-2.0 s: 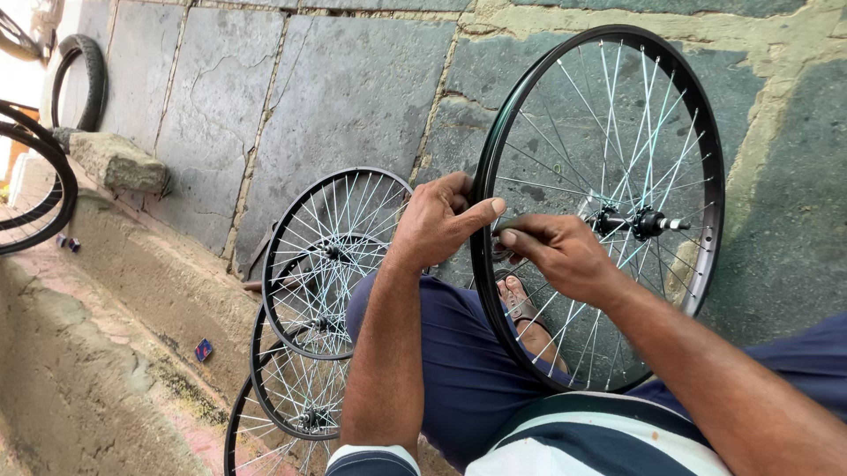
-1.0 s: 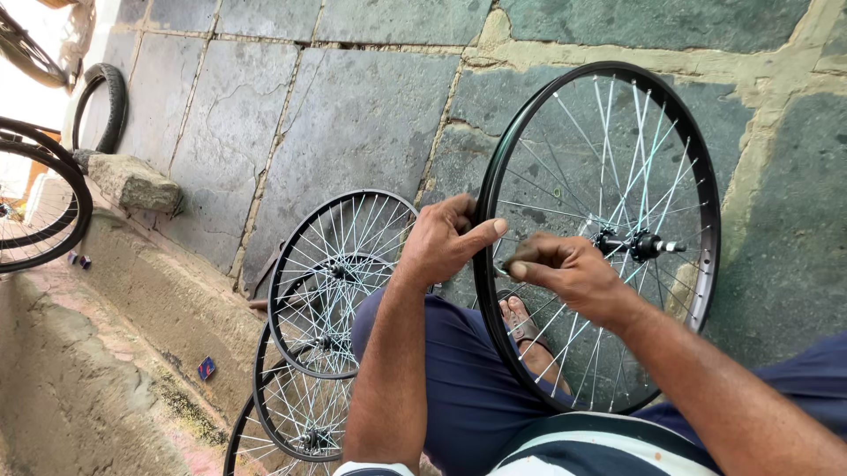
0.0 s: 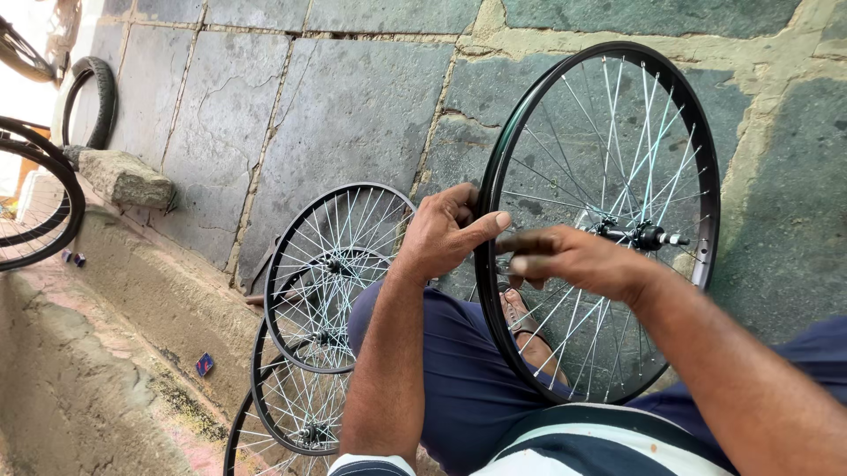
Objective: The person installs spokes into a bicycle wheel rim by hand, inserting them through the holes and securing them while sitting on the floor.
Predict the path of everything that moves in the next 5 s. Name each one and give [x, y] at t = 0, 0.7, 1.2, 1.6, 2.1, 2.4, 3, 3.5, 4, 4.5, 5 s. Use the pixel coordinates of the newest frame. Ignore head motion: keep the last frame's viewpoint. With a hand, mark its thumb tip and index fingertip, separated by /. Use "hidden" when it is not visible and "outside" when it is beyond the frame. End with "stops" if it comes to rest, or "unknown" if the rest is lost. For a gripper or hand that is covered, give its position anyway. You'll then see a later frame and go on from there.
small round metal spoke wrench: [506, 264] [510, 263] [505, 267] [529, 313] [504, 278] [506, 284] [508, 288] [509, 286] [520, 264] [506, 271] [502, 273]
left hand: [506, 218]/[486, 219] [509, 217]/[490, 219] [506, 195]/[488, 194] [504, 181]/[470, 157] [506, 186]/[477, 165] [509, 188]/[478, 163] [511, 190]/[479, 161] [510, 192]/[482, 166] [501, 202]/[481, 191] [503, 214]/[484, 210] [498, 213]/[480, 211]
right hand: [501, 276]/[487, 258] [493, 295]/[489, 261] [501, 281]/[503, 268] [533, 331]/[527, 322] [509, 276]/[501, 272] [512, 296]/[507, 268] [503, 307]/[513, 286] [509, 305]/[502, 266] [524, 282]/[519, 266] [510, 279]/[502, 273] [505, 276]/[506, 259]

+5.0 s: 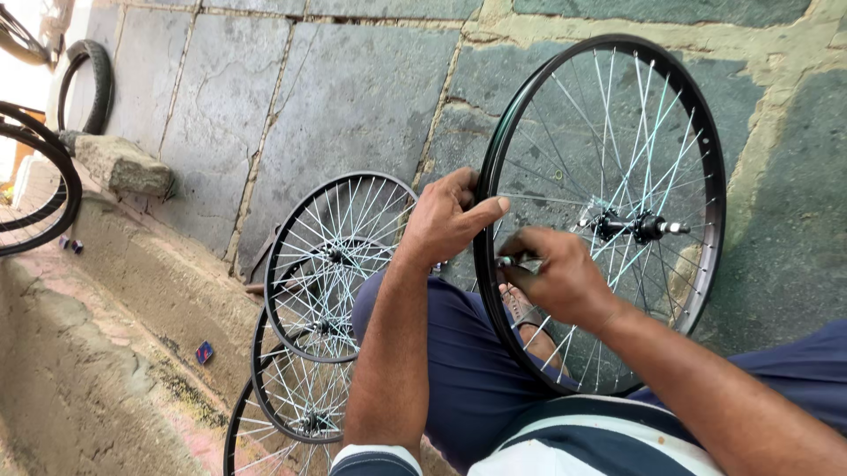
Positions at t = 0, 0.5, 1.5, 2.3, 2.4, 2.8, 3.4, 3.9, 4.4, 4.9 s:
small round metal spoke wrench: [507, 263] [510, 267] [498, 246] [514, 256] [512, 254] [513, 254] [515, 292] [508, 253] [509, 256] [510, 264]
left hand: [504, 202]/[485, 199] [508, 203]/[486, 198] [503, 201]/[482, 207] [508, 198]/[489, 205] [508, 199]/[490, 204] [509, 202]/[489, 207] [519, 164]/[489, 147] [511, 186]/[491, 180] stops
right hand: [510, 265]/[510, 249] [506, 284]/[503, 256] [513, 255]/[507, 246] [507, 284]/[503, 237] [494, 275]/[500, 267] [505, 280]/[524, 261] [521, 306]/[510, 294] [518, 247]/[511, 247] [497, 272]/[495, 266] [513, 279]/[516, 255]

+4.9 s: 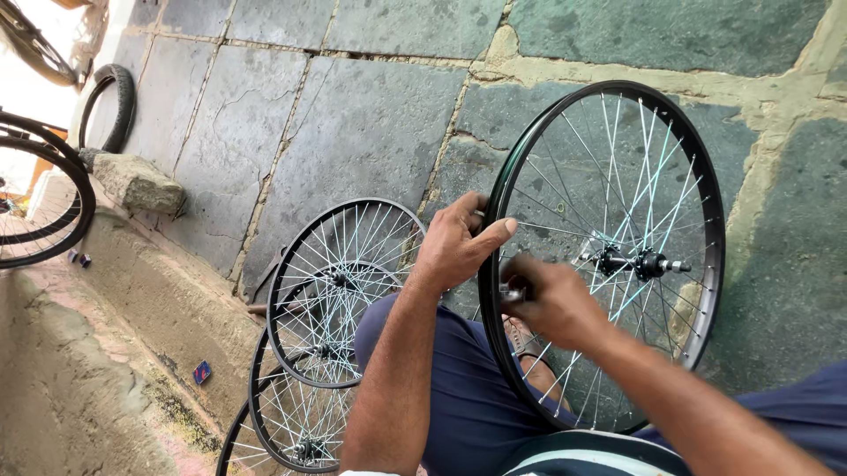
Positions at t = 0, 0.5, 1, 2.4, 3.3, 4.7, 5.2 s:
small round metal spoke wrench: [512, 292] [508, 290] [506, 291] [513, 265] [506, 275] [500, 275] [529, 280]
left hand: [513, 222]/[494, 211] [508, 223]/[492, 215] [508, 223]/[491, 213] [491, 225]/[472, 226] [494, 226]/[475, 229] [496, 222]/[477, 217] [500, 241]/[482, 235]
right hand: [515, 307]/[518, 283] [503, 315]/[501, 277] [494, 316]/[485, 280] [519, 284]/[513, 266] [491, 306]/[486, 270] [500, 284]/[507, 264] [527, 297]/[521, 287]

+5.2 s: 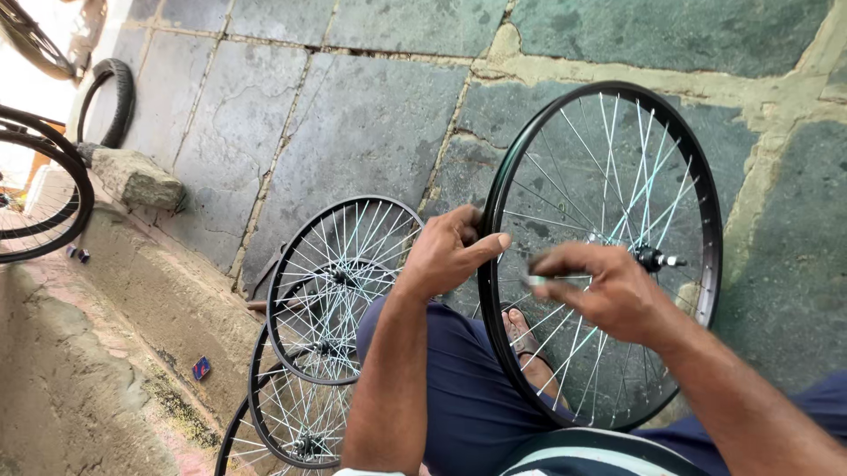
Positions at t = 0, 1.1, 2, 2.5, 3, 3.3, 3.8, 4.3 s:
small round metal spoke wrench: [535, 279] [511, 275] [512, 276] [510, 275] [508, 281] [518, 314] [505, 274] [509, 279]
left hand: [505, 239]/[486, 233] [510, 233]/[492, 233] [512, 232]/[492, 230] [508, 233]/[490, 232] [513, 166]/[497, 157] [510, 222]/[487, 204] [505, 221]/[481, 221] [506, 222]/[485, 220]
right hand: [532, 296]/[526, 286] [502, 290]/[503, 284] [498, 301]/[495, 269] [509, 293]/[525, 270] [501, 292]/[506, 270] [524, 315]/[520, 310] [506, 284]/[499, 275] [507, 303]/[523, 280]

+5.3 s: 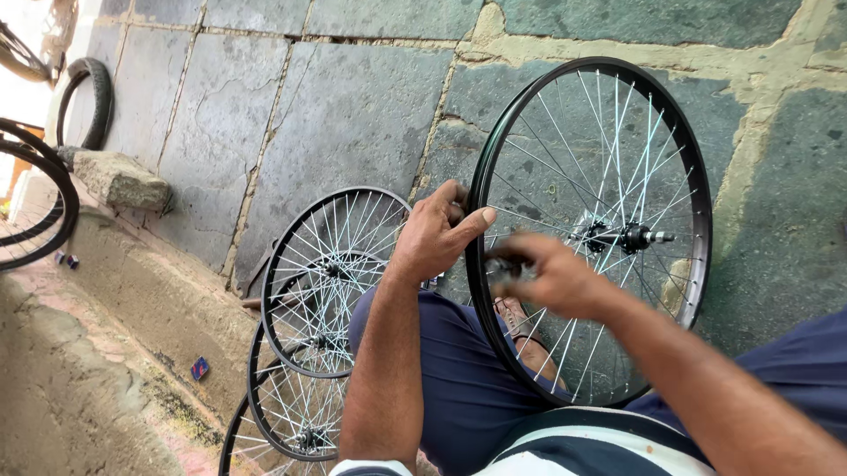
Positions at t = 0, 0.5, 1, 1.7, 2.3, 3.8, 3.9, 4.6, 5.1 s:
black-rimmed spoked bicycle wheel: [590, 234] [588, 235] [584, 237] [593, 240] [594, 243] [592, 246] [587, 243] [573, 245] [570, 248]
small round metal spoke wrench: [504, 268] [497, 271] [493, 281] [500, 269] [499, 273] [510, 306] [514, 311] [491, 275] [491, 274]
left hand: [492, 211]/[472, 209] [493, 214]/[471, 210] [490, 162]/[473, 157] [489, 214]/[478, 209] [483, 201]/[469, 219] [497, 192]/[482, 192] [494, 198]/[477, 196] [486, 212]/[475, 196] [479, 216]/[471, 202]
right hand: [489, 295]/[484, 267] [489, 294]/[499, 278] [496, 290]/[491, 274] [500, 275]/[487, 264] [500, 282]/[501, 265] [508, 307]/[513, 306] [519, 316]/[519, 312] [495, 290]/[490, 281] [484, 287]/[490, 259]

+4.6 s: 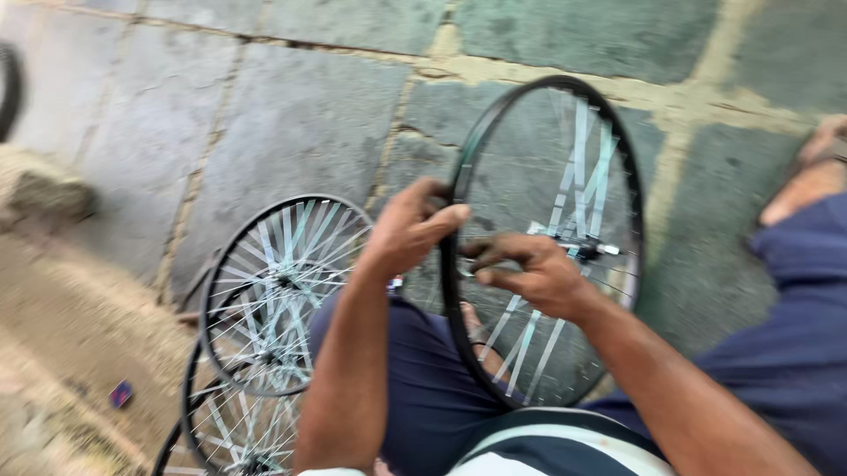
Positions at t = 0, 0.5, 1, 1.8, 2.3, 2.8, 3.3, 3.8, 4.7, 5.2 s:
black-rimmed spoked bicycle wheel: [545, 243] [541, 246] [575, 283] [572, 288] [614, 241] [669, 231] [699, 243] [696, 234] [660, 228] [642, 210]
small round metal spoke wrench: [468, 270] [466, 270] [562, 301] [601, 292] [643, 265] [695, 275] [661, 269] hidden hidden hidden
left hand: [468, 209]/[454, 194] [460, 212]/[450, 200] [567, 244]/[562, 210] [564, 200]/[577, 212] [599, 396]/[533, 228] [621, 341]/[590, 252] [625, 386]/[596, 338] [630, 366]/[589, 313] [612, 365]/[562, 333] [598, 357]/[554, 332]
right hand: [472, 284]/[467, 276] [460, 282]/[466, 255] [547, 299]/[550, 265] [566, 290]/[582, 247] [638, 293]/[606, 231] [633, 266]/[657, 253] [646, 274]/[648, 248] [688, 291]/[669, 262] [686, 236]/[655, 223] [627, 256]/[621, 222]

